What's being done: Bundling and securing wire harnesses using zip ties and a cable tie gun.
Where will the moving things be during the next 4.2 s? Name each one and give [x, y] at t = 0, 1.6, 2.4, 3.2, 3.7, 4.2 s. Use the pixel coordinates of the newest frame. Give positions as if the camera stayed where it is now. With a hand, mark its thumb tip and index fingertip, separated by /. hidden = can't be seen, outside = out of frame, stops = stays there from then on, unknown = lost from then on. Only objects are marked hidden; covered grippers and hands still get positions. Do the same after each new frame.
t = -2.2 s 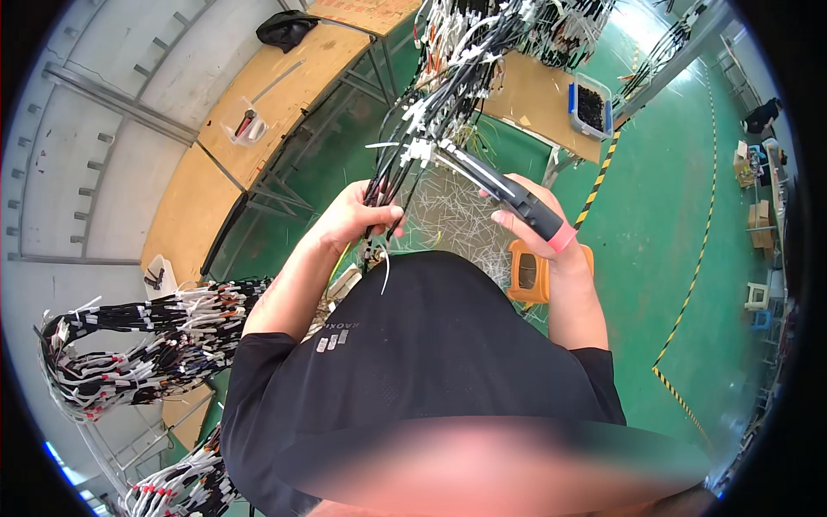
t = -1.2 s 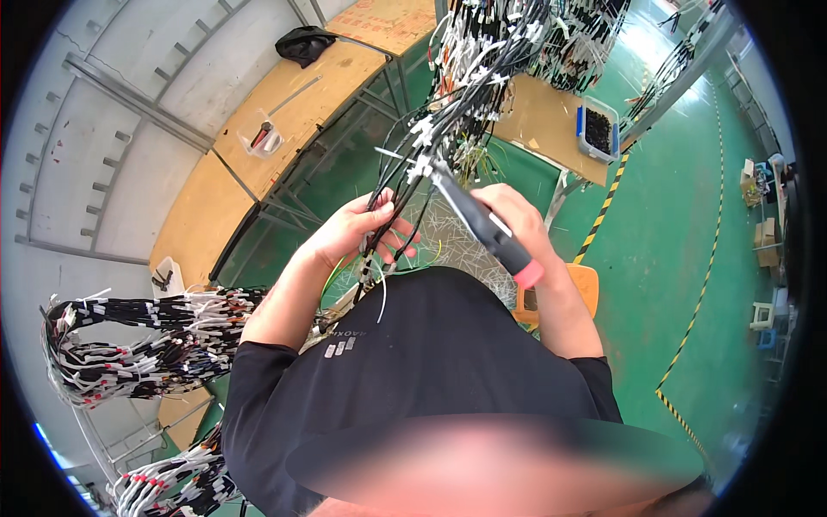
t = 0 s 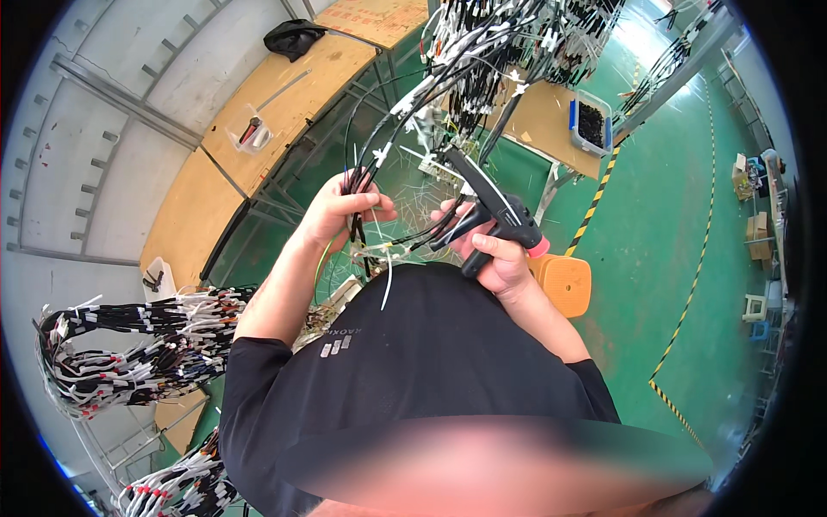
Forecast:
black cable tie gun with red cap: [494, 211] [458, 250] [548, 228] [522, 237] [508, 227] [479, 202]
black wire harness bundle with white ties: [394, 142] [422, 171] [431, 174] [438, 181] [406, 165] [398, 158]
left hand: [376, 196]/[373, 193] [407, 229]/[421, 219] [429, 233]/[417, 215] [424, 233]/[428, 210] [393, 213]/[388, 208] [373, 203]/[378, 212]
right hand: [478, 242]/[462, 208] [469, 247]/[449, 230] [540, 241]/[527, 211] [510, 248]/[507, 229] [489, 234]/[492, 207] [454, 221]/[446, 193]

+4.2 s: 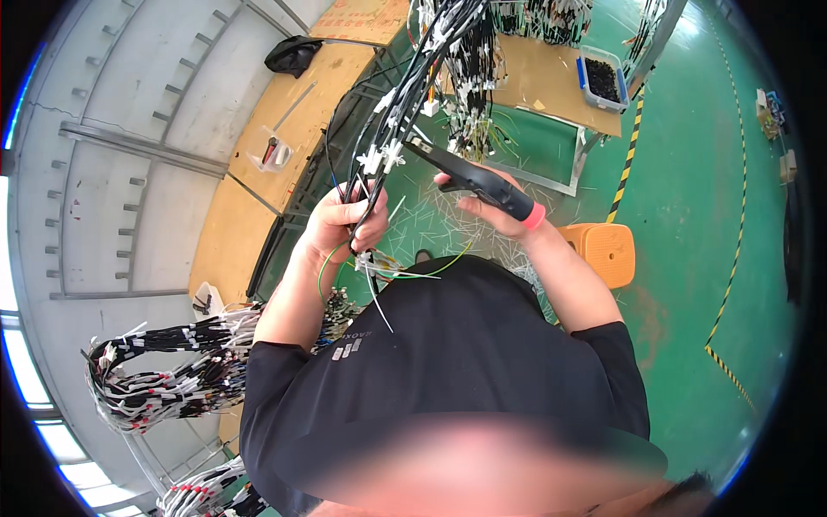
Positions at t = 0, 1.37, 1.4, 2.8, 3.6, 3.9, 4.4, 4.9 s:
black cable tie gun with red cap: [478, 182] [472, 206] [473, 207] [480, 142] [451, 136] [465, 146] [467, 150] [490, 176]
black wire harness bundle with white ties: [380, 155] [365, 147] [365, 147] [358, 152] [316, 140] [333, 157] [382, 159] [377, 156]
left hand: [361, 204]/[372, 210] [344, 194]/[356, 213] [345, 193]/[357, 214] [330, 187]/[341, 224] [285, 173]/[292, 227] [310, 194]/[316, 235] [345, 174]/[384, 237] [339, 170]/[386, 220]
right hand: [455, 206]/[444, 179] [457, 212]/[436, 184] [459, 215]/[437, 186] [454, 169]/[436, 127] [424, 164]/[400, 124] [435, 167]/[413, 138] [440, 181]/[423, 140] [461, 183]/[458, 153]

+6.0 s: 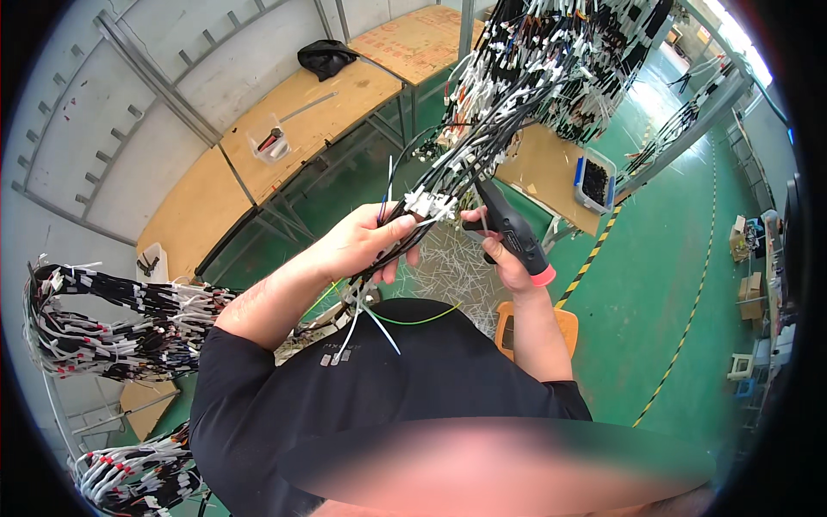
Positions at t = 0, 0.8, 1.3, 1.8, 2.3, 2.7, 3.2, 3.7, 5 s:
black cable tie gun with red cap: [510, 231] [510, 231] [497, 243] [441, 198] [409, 162] [409, 154] [424, 229] [411, 242] [456, 239]
black wire harness bundle with white ties: [430, 203] [427, 199] [405, 183] [391, 207] [378, 184] [342, 169] [341, 167] [348, 176] [352, 161]
left hand: [410, 217]/[418, 232] [407, 218]/[417, 176] [363, 216]/[393, 201] [361, 243]/[394, 209] [367, 266]/[379, 227] [322, 210]/[339, 221] [312, 204]/[316, 221] [320, 219]/[323, 235] [318, 217]/[312, 237]
right hand: [482, 241]/[480, 207] [479, 237]/[481, 230] [466, 263]/[465, 229] [427, 238]/[416, 201] [383, 199]/[383, 160] [387, 190]/[386, 152] [409, 244]/[405, 211] [392, 256]/[385, 229] [434, 245]/[435, 215]

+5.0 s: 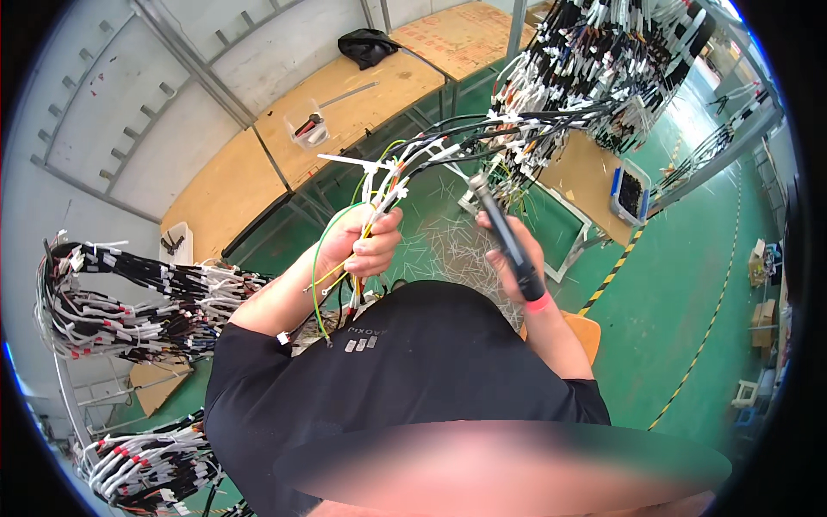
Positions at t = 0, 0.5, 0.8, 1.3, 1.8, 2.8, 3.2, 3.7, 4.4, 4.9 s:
black cable tie gun with red cap: [510, 243] [510, 223] [499, 220] [473, 258] [520, 226] [501, 236] [466, 241] [484, 239] [485, 218] [492, 227]
black wire harness bundle with white ties: [416, 155] [429, 167] [422, 163] [413, 161] [415, 157] [423, 164] [417, 158] [414, 155] [427, 161] [432, 173]
left hand: [377, 210]/[369, 230] [383, 210]/[368, 243] [376, 211]/[360, 241] [387, 193]/[385, 224] [376, 195]/[370, 226] [382, 206]/[371, 239] [376, 193]/[368, 231] [369, 195]/[369, 226] [380, 201]/[374, 237] [395, 213]/[388, 242]
right hand: [488, 247]/[492, 216] [482, 237]/[481, 204] [508, 209]/[506, 185] [479, 237]/[471, 221] [494, 231]/[498, 208] [479, 236]/[484, 216] [482, 230]/[475, 214] [476, 242]/[475, 220] [457, 231]/[453, 197] [464, 229]/[467, 208]

